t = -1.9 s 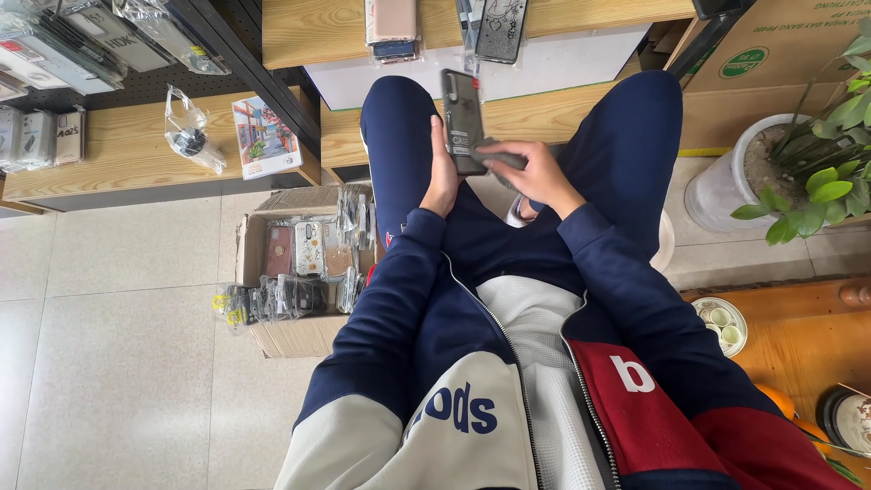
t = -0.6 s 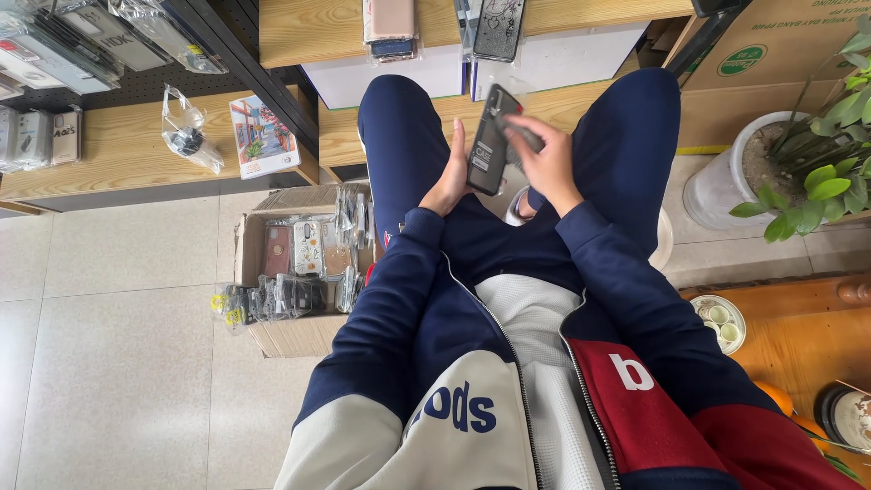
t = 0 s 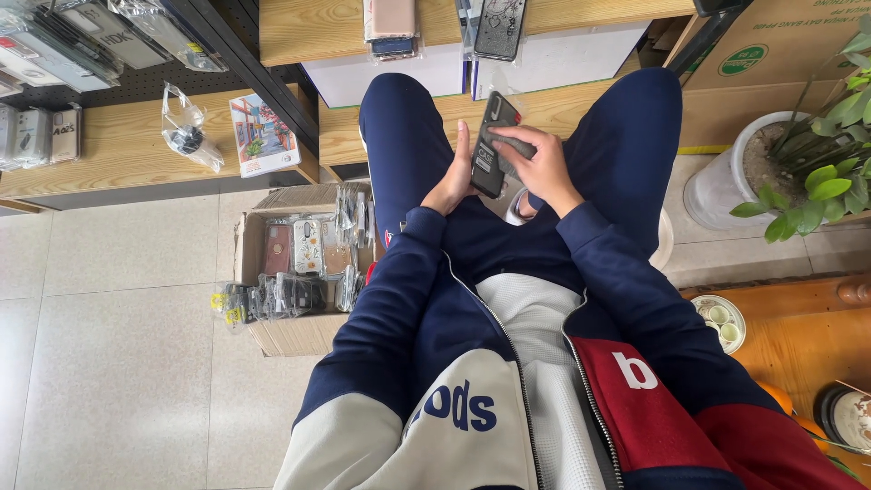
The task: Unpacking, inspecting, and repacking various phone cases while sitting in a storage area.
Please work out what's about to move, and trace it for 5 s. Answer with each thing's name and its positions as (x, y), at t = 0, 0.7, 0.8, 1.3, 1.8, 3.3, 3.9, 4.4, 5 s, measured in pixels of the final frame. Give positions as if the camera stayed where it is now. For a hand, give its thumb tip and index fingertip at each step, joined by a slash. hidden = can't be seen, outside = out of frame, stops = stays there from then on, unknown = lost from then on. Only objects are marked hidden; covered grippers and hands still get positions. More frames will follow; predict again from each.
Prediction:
dark gray phone case in clear plastic sleeve: (494, 144) (484, 132) (485, 133) (487, 131) (484, 128) (460, 119) (500, 137) (506, 149) (507, 156)
gray cleaning cloth: (512, 146) (511, 144) (510, 144) (528, 136) (528, 134) (511, 150) (543, 127) stops
left hand: (460, 118)/(496, 140) (479, 117)/(477, 135) (476, 120)/(483, 137) (476, 116)/(493, 135) (469, 115)/(490, 132) (445, 108)/(465, 117) (498, 125)/(506, 144) (519, 137)/(509, 155) (524, 131)/(507, 158)
right hand: (490, 145)/(485, 134) (495, 142)/(490, 129) (496, 143)/(490, 130) (513, 127)/(508, 115) (513, 123)/(510, 111) (494, 145)/(488, 134) (534, 115)/(533, 102) stops

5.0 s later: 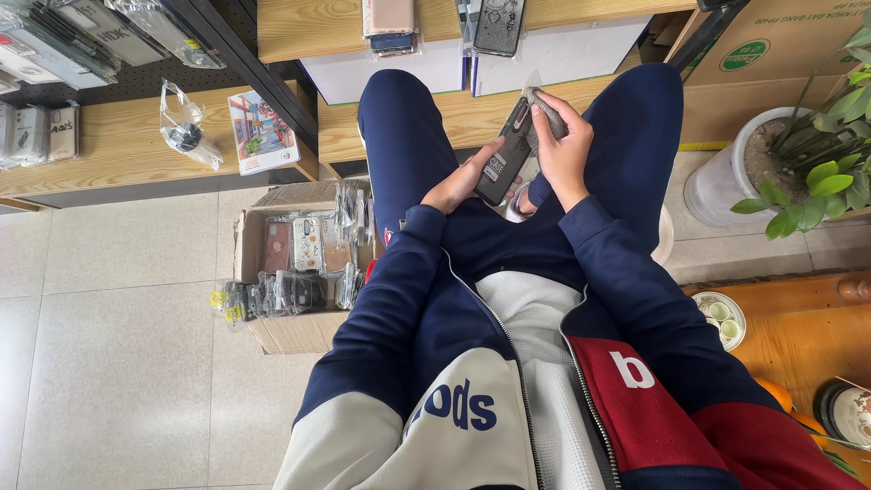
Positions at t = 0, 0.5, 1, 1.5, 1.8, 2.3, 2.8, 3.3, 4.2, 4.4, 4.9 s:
dark gray phone case in clear plastic sleeve: (508, 151) (506, 151) (503, 149) (499, 146) (497, 143) (493, 139) (454, 121) (445, 114) (488, 127) (500, 136) (507, 151)
gray cleaning cloth: (548, 117) (537, 120) (526, 127) (518, 132) (510, 139) (500, 148) (489, 165) (515, 137) (516, 135) (543, 121) (546, 119)
left hand: (525, 126)/(508, 154) (501, 124)/(514, 141) (479, 123)/(510, 144) (471, 121)/(507, 142) (464, 120)/(503, 145) (455, 113)/(503, 135) (434, 110)/(469, 111) (436, 112)/(463, 108) (478, 116)/(492, 133) (496, 126)/(507, 144) (505, 117)/(502, 135)
right hand: (535, 106)/(535, 93) (522, 112)/(519, 100) (510, 123)/(504, 113) (503, 130)/(497, 121) (494, 137)/(487, 128) (484, 150)/(477, 141) (470, 173)/(461, 166) (506, 128)/(502, 116) (495, 128)/(496, 118) (533, 108)/(535, 100) (532, 106)/(532, 100)

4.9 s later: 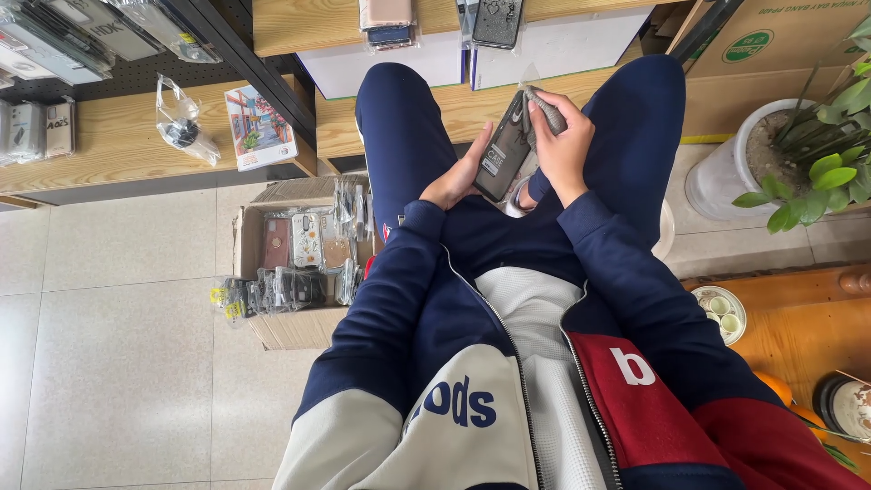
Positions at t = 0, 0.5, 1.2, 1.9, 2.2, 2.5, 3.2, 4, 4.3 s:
dark gray phone case in clear plastic sleeve: (506, 146) (503, 147) (501, 141) (493, 126) (469, 110) (496, 123) (496, 136) (487, 112) (483, 113)
gray cleaning cloth: (546, 113) (523, 124) (511, 134) (536, 116) (516, 132) (544, 113) (510, 134) (523, 124) (537, 114)
left hand: (504, 111)/(501, 129) (495, 106)/(513, 134) (473, 104)/(499, 128) (483, 127)/(487, 131) (457, 117)/(467, 121) (487, 135)/(512, 127) (473, 115)/(505, 137) (493, 122)/(467, 102) (493, 129)/(488, 119)
right hand: (532, 100)/(532, 94) (504, 120)/(502, 112) (492, 130)/(491, 120) (526, 103)/(526, 95) (499, 126)/(498, 113) (532, 101)/(535, 92) (490, 133)/(488, 122) (508, 113)/(507, 102) (528, 102)/(531, 94)

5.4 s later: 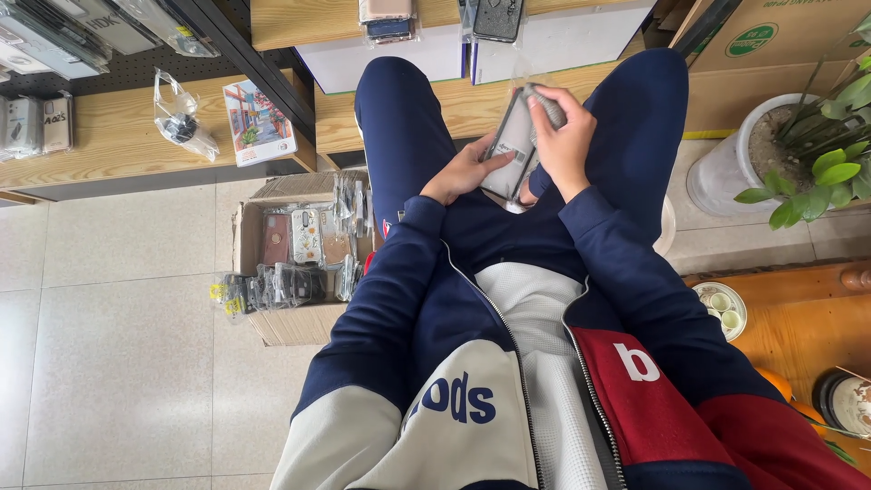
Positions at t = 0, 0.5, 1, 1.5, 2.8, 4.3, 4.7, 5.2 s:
dark gray phone case in clear plastic sleeve: (512, 143) (510, 144) (510, 145) (509, 145) (499, 119) (515, 150) (493, 116) (505, 125)
gray cleaning cloth: (547, 109) (530, 121) (532, 119) (532, 119) (538, 113) (553, 107) (533, 116) (553, 110)
left hand: (513, 153)/(519, 138) (523, 151)/(513, 128) (524, 152)/(512, 127) (523, 153)/(512, 127) (497, 129)/(501, 111) (517, 160)/(524, 140) (490, 124)/(496, 111) (500, 134)/(506, 116)
right hand: (533, 97)/(535, 92) (508, 113)/(508, 105) (513, 109)/(511, 101) (516, 110)/(513, 102) (525, 103)/(526, 96) (545, 94)/(545, 88) (517, 106)/(518, 101) (551, 94)/(553, 90)

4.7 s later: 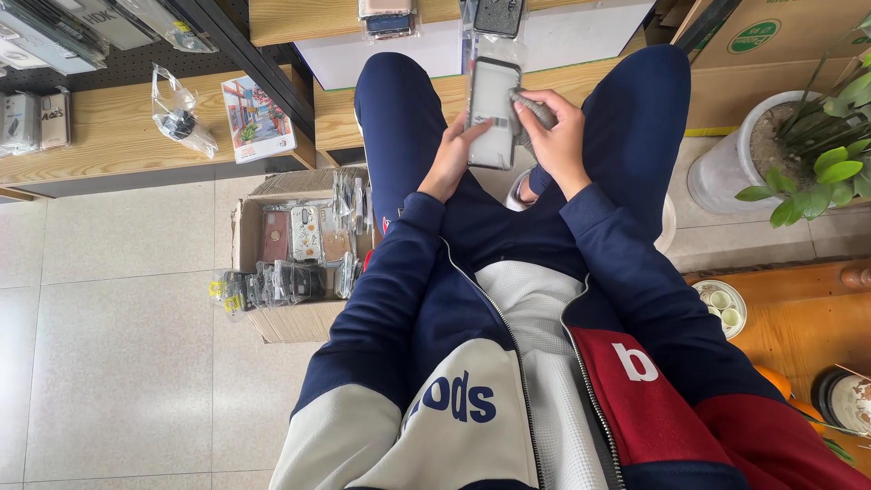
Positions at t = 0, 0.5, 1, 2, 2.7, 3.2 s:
dark gray phone case in clear plastic sleeve: (493, 113) (505, 122) (498, 112) (493, 138) (482, 123) (489, 128)
gray cleaning cloth: (533, 113) (554, 107) (540, 115) (535, 114) (517, 128) (536, 113)
left hand: (490, 121)/(496, 108) (500, 131)/(507, 113) (494, 119)/(490, 104) (490, 109)/(519, 135) (464, 96)/(485, 104) (471, 106)/(497, 106)
right hand: (517, 103)/(518, 97) (551, 91)/(554, 86) (527, 100)/(526, 94) (519, 104)/(519, 93) (497, 122)/(497, 111) (528, 101)/(530, 96)

